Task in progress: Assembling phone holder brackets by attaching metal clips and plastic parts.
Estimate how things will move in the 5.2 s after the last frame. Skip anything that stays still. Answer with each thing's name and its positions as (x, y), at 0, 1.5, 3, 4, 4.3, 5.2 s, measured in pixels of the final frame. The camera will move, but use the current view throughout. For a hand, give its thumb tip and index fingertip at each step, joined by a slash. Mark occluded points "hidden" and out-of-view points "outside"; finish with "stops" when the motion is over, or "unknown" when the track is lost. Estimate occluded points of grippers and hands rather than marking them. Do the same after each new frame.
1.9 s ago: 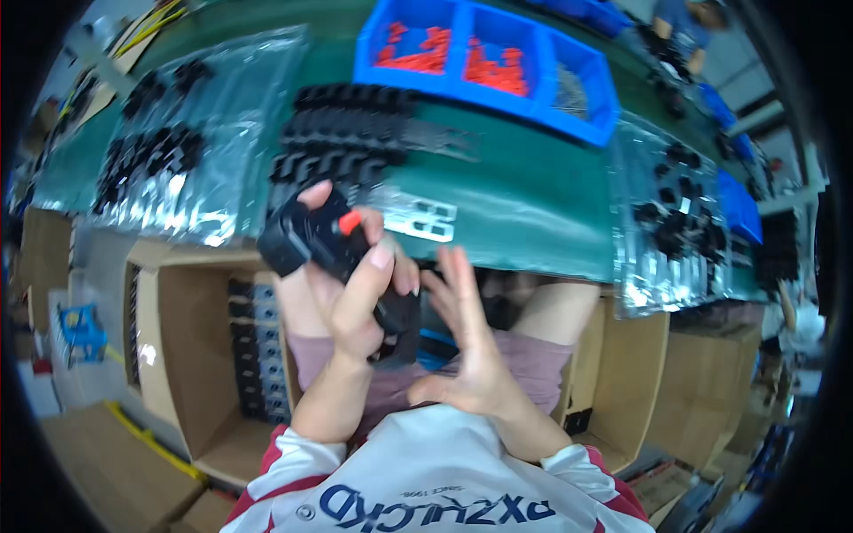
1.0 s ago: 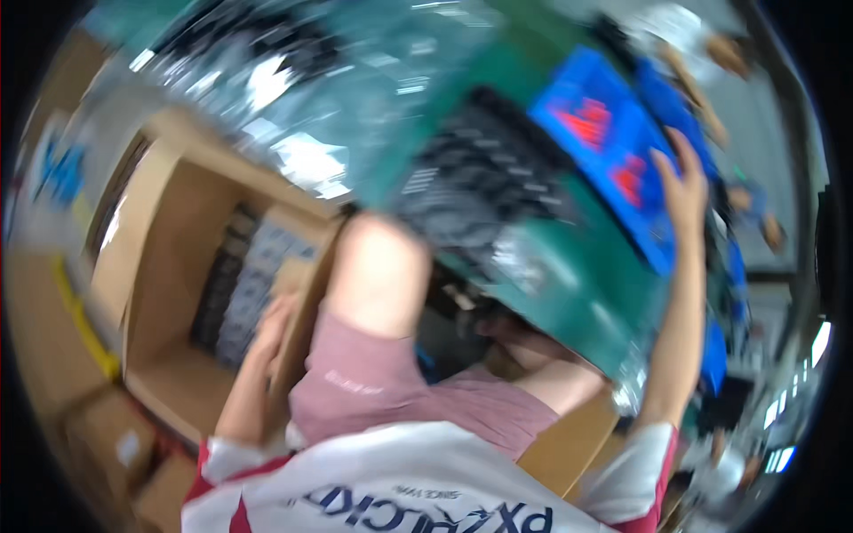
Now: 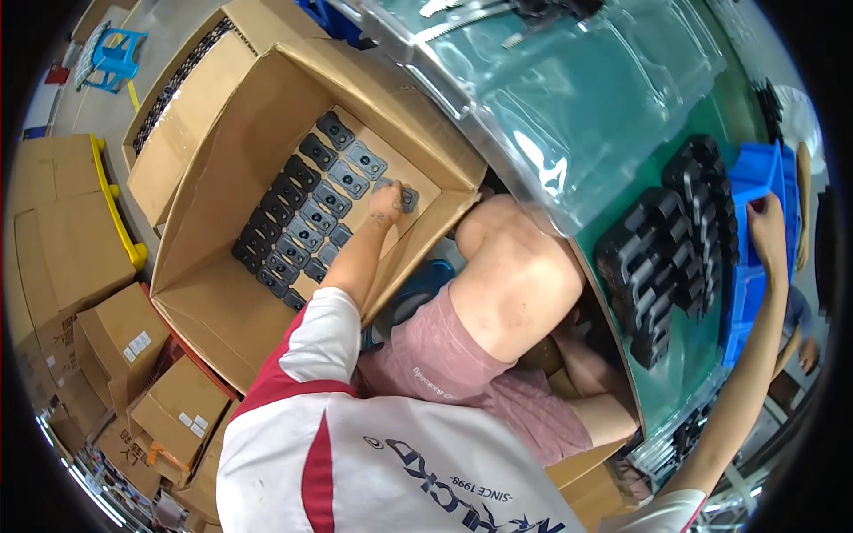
black plastic base housing: (401, 196) (515, 373) (639, 450) (642, 452) (637, 443) outside
red plastic button: hidden (604, 389) (642, 424) (648, 426) (642, 415) outside
black corner clamp with toothed metal arm: hidden hidden (707, 438) (654, 429) (654, 425) outside
left hand: (395, 196)/(395, 190) (484, 360)/(519, 319) (630, 434)/(641, 412) (642, 434)/(643, 405) (627, 435)/(636, 400) outside
right hand: (747, 200)/(749, 197) (609, 397)/(612, 381) (705, 444)/(701, 445) (648, 442)/(671, 411) (643, 444)/(672, 408) (644, 434)/(667, 393)

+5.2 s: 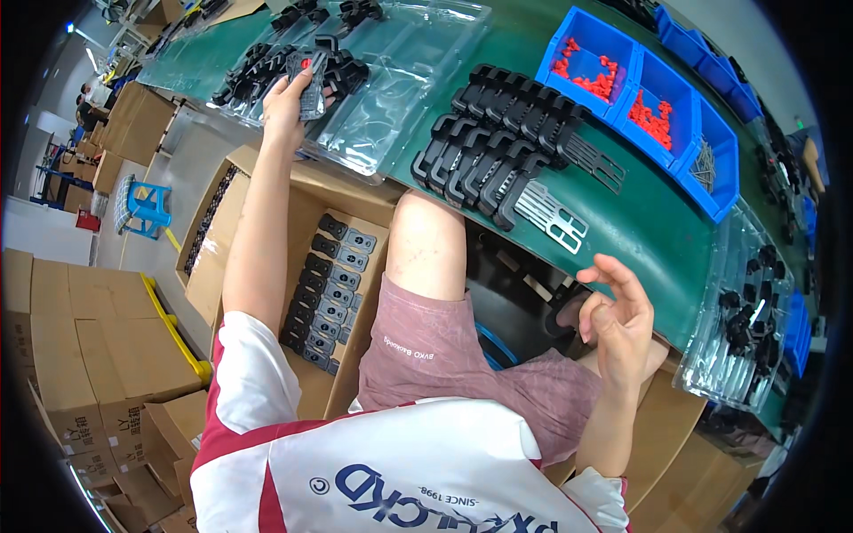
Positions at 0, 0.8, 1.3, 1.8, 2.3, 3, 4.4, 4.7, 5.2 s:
black plastic base housing: (307, 83) (554, 287) (561, 338) (558, 335) (552, 331) (479, 294) (569, 277) (567, 276) (579, 298)
red plastic button: (305, 63) (571, 265) (587, 325) (586, 322) (579, 319) (487, 264) (580, 238) (577, 238) (594, 262)
black corner clamp with toothed metal arm: (317, 61) (610, 276) (611, 342) (613, 339) (606, 336) (518, 250) (615, 216) (614, 217) (633, 252)
black corner clamp with toothed metal arm: hidden (645, 285) (599, 292) (593, 290) (584, 287) (463, 238) (561, 198) (556, 201) (573, 224)
wide black clamp with slotted metal plate: (530, 203) (530, 203) (530, 203) (530, 203) (530, 203) (523, 195) (556, 308) (552, 314) (558, 333)
left hand: (303, 72)/(303, 75) (559, 288)/(564, 270) (557, 343)/(567, 328) (559, 340)/(569, 325) (559, 337)/(561, 321) (477, 278)/(481, 281) (549, 256)/(569, 242) (556, 299)/(567, 259) (549, 336)/(572, 287)
right hand: (590, 307)/(600, 259) (636, 306)/(659, 274) (628, 286)/(619, 266) (609, 293)/(608, 271) (597, 292)/(599, 265) (516, 226)/(523, 198) (560, 357)/(569, 352) (559, 361)/(568, 357) (584, 337)/(616, 268)

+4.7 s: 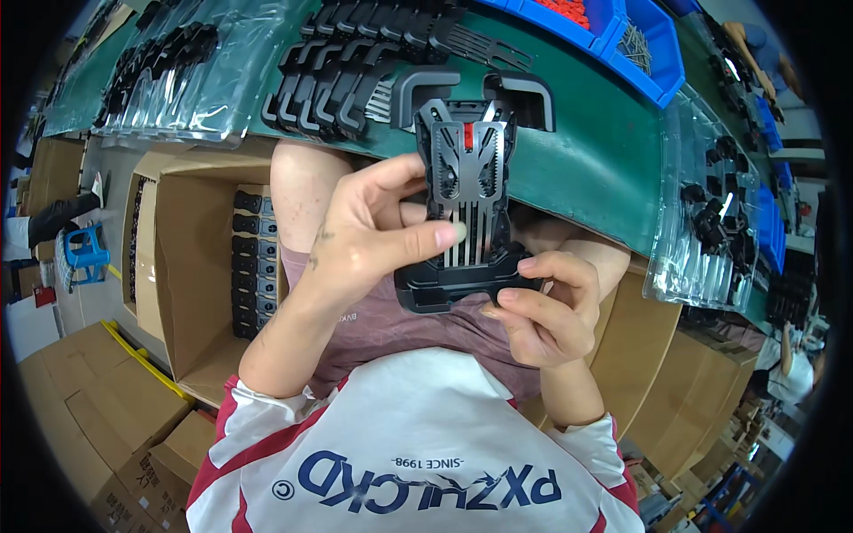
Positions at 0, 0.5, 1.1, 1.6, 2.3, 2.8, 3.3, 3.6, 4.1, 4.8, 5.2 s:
black plastic base housing: (465, 189) (492, 215) (479, 216) (372, 187) (400, 191) (439, 182) (467, 190) (475, 201) (477, 202) (477, 204) (475, 210)
red plastic button: (468, 136) (502, 163) (487, 165) (370, 137) (402, 140) (441, 133) (472, 144) (484, 156) (487, 161) stops
black corner clamp with toothed metal arm: (516, 99) (557, 141) (549, 141) (422, 97) (454, 102) (494, 93) (521, 106) (532, 108) (518, 119) (522, 124) (536, 121)
black corner clamp with toothed metal arm: (425, 95) (460, 120) (432, 121) (311, 106) (353, 107) (397, 91) (435, 100) (448, 109) (454, 116) (454, 120) (458, 133)
wide black clamp with slotted metal plate: (467, 240) (483, 262) (470, 272) (379, 243) (401, 244) (436, 243) (463, 250) (467, 267) (467, 274) stops
small red gear: hidden hidden hidden hidden hidden hidden (524, 158) (456, 204) (455, 214) (456, 216) (449, 211)
left hand: (457, 223)/(462, 166) (463, 273)/(479, 202) (446, 260)/(372, 86) (352, 231)/(281, 101) (370, 236)/(309, 111) (404, 230)/(347, 97) (437, 240)/(381, 105) (439, 252)/(397, 107) (443, 256)/(402, 111) (446, 255)/(396, 118) (447, 255)/(395, 124)
right hand: (488, 299)/(496, 295) (510, 265)/(538, 167) (481, 241)/(521, 125) (535, 68)/(524, 29) (572, 9)/(577, 8) outside (520, 174)/(513, 156) (473, 205)/(469, 192) (471, 220)/(468, 205) (467, 219)/(465, 194) (451, 222)/(541, 59)

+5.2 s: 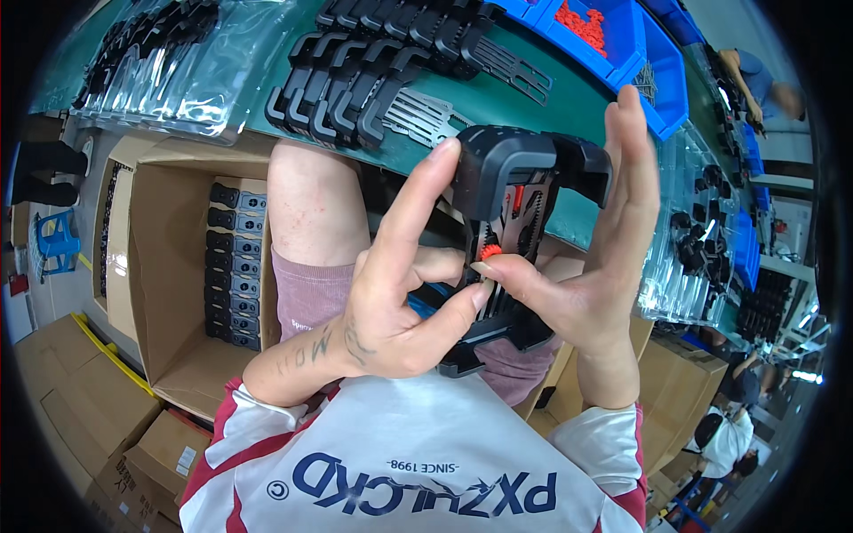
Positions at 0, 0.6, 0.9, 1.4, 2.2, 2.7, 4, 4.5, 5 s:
black plastic base housing: (507, 247) (490, 254) (478, 233) (444, 202) (465, 236) (483, 248) (505, 290) (497, 271) (444, 240)
red plastic button: (517, 199) (499, 209) (486, 186) (448, 151) (471, 189) (491, 205) hidden (503, 228) (443, 193)
black corner clamp with toothed metal arm: (576, 165) (566, 177) (550, 153) (502, 112) (528, 157) (546, 176) (569, 231) (557, 207) (487, 162)
black corner clamp with toothed metal arm: (496, 165) (453, 162) (446, 135) (405, 102) (430, 141) (455, 155) (476, 242) (462, 192) (394, 154)
wide black clamp with slotted metal plate: (496, 306) (481, 310) (469, 290) (442, 258) (459, 288) (475, 297) (503, 322) (495, 316) (448, 289)
small red gear: (490, 252) (466, 263) (455, 238) (427, 204) (445, 239) (462, 251) (485, 297) (477, 275) (423, 242)
small red gear: hidden hidden hidden hidden hidden (548, 256) (515, 290) (510, 277) (460, 244)
left hand: (472, 287)/(430, 147) (447, 300)/(400, 141) (446, 274)/(393, 118) (416, 242)/(350, 110) (436, 279)/(379, 136) (450, 284)/(398, 147) (458, 316)/(437, 193) (463, 300)/(429, 166) (417, 279)/(355, 145)
right hand: (481, 255)/(607, 118) (594, 12)/outside (574, 17)/(580, 20) (579, 10)/(588, 16) (627, 27)/(623, 21) (542, 268)/(548, 232) (509, 301)/(531, 290) (515, 277)/(525, 274) (637, 118)/(633, 109)

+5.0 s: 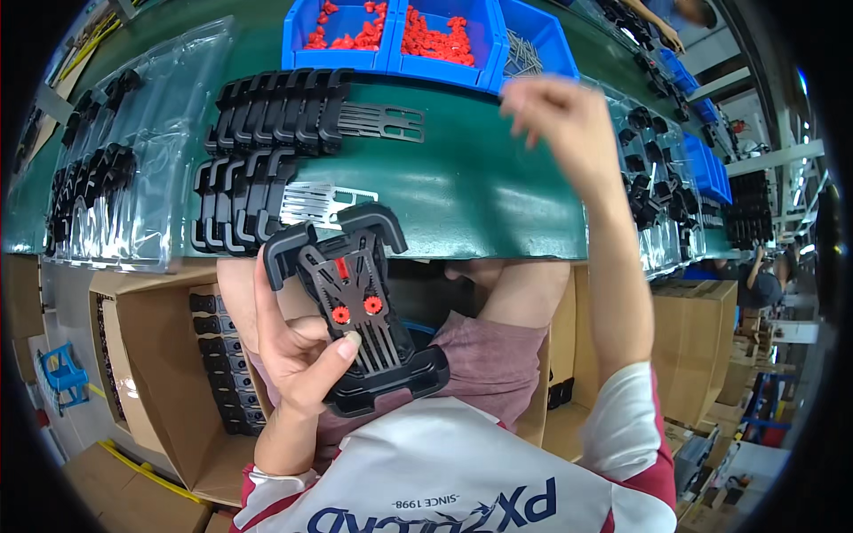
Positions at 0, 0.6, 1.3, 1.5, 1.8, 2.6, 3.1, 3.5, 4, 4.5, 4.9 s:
black plastic base housing: (357, 306) (343, 315) (345, 296) (348, 297) (366, 282) (371, 288) (365, 287) (371, 292) (379, 293) (402, 289) (457, 283)
red plastic button: (343, 268) (328, 278) (329, 257) (331, 257) (353, 241) (359, 245) (352, 244) (359, 248) (367, 250) (394, 247) (452, 243)
black corner clamp with toothed metal arm: (372, 227) (356, 238) (354, 211) (357, 211) (380, 194) (390, 201) (377, 195) (387, 201) (400, 205) (431, 201) (486, 207)
black corner clamp with toothed metal arm: (292, 251) (283, 263) (281, 237) (282, 237) (310, 214) (325, 224) (305, 216) (316, 218) (331, 223) (356, 220) (415, 215)
wide black clamp with slotted metal plate: (375, 346) (362, 353) (365, 338) (368, 337) (384, 324) (382, 334) (381, 334) (382, 339) (390, 340) (411, 337) (465, 321)
small red gear: (340, 314) (328, 322) (329, 302) (332, 302) (352, 286) (360, 293) (350, 290) (358, 295) (367, 298) (389, 297) (441, 286)
small red gear: (372, 305) (358, 313) (360, 291) (362, 292) (381, 275) (384, 279) (380, 279) (385, 284) (393, 287) (418, 284) (470, 278)
thin metal spring: hidden hidden (543, 116) (508, 174) (458, 277) (380, 317) (379, 328) (382, 330) (389, 329) (412, 327) (459, 317)
thin metal spring: hidden hidden hidden hidden (481, 267) (455, 296) (438, 313) (407, 325) (402, 323) (420, 320) (469, 315)
left hand: (345, 346)/(262, 253) (333, 347)/(244, 263) (333, 332)/(247, 250) (336, 329)/(251, 247) (355, 328)/(278, 233) (365, 326)/(283, 242) (354, 331)/(277, 236) (361, 330)/(282, 234) (369, 332)/(286, 238) (386, 329)/(306, 242) (439, 321)/(373, 222)
right hand: (511, 114)/(506, 106) (540, 62)/(527, 55) (563, 103)/(551, 94) (528, 165)/(515, 155) (455, 275)/(461, 229) (397, 339)/(384, 319) (437, 333)/(437, 292) (404, 338)/(400, 304) (409, 346)/(396, 324) (427, 346)/(417, 327) (539, 321)/(548, 301)

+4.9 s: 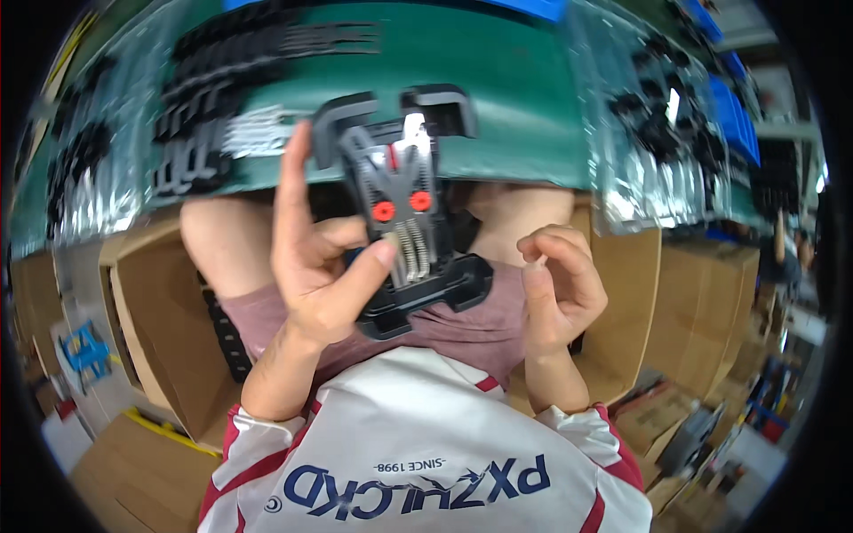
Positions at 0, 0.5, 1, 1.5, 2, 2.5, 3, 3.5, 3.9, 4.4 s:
black plastic base housing: (403, 207) (449, 218) (435, 201) (468, 198) (389, 194) (349, 256) (365, 270) (343, 247) (332, 250) (348, 239)
red plastic button: (393, 157) (447, 172) (431, 157) (452, 158) (346, 170) (321, 223) (340, 261) hidden hidden hidden
black corner clamp with toothed metal arm: (436, 109) (477, 136) (452, 115) (474, 116) (350, 109) (379, 200) (414, 246) (386, 199) (347, 171) (363, 162)
black corner clamp with toothed metal arm: (343, 127) (422, 128) (406, 117) (407, 138) (296, 196) (341, 315) (379, 350) (288, 226) (265, 192) (286, 179)
wide black clamp with slotted metal plate: (414, 255) (454, 267) (445, 251) (486, 235) (431, 214) (410, 199) (387, 181) (357, 294) (353, 315) (368, 307)
small red gear: (382, 211) (435, 217) (424, 202) (454, 202) (378, 207) hidden hidden hidden hidden hidden
small red gear: (420, 200) (458, 217) (444, 198) (480, 191) (396, 174) (362, 255) hidden hidden hidden hidden
thin metal spring: (407, 249) (447, 263) (439, 246) (483, 232) (421, 216) hidden hidden hidden hidden hidden
thin metal spring: (420, 247) (456, 262) (447, 244) (491, 228) (426, 205) hidden hidden hidden hidden hidden
black plastic cover plate: hidden (551, 307) (536, 275) (582, 277) (581, 254) (459, 268) (415, 267) (346, 257) (336, 248) (351, 236)
left hand: (380, 254)/(298, 142) (432, 244)/(386, 135) (435, 233)/(393, 149) (466, 227)/(441, 170) (399, 240)/(382, 205) (359, 269)/(342, 237) (384, 293)/(352, 238) (336, 273)/(313, 220) (329, 268)/(307, 202) (342, 253)/(327, 196)
right hand: (519, 259)/(530, 232) (548, 308)/(550, 309) (534, 288)/(545, 283) (582, 280)/(576, 271) (546, 314)/(572, 204) (385, 275)/(456, 181) (381, 269)/(378, 201) (382, 259)/(381, 216) (367, 278)/(384, 251) (378, 270)/(391, 241)

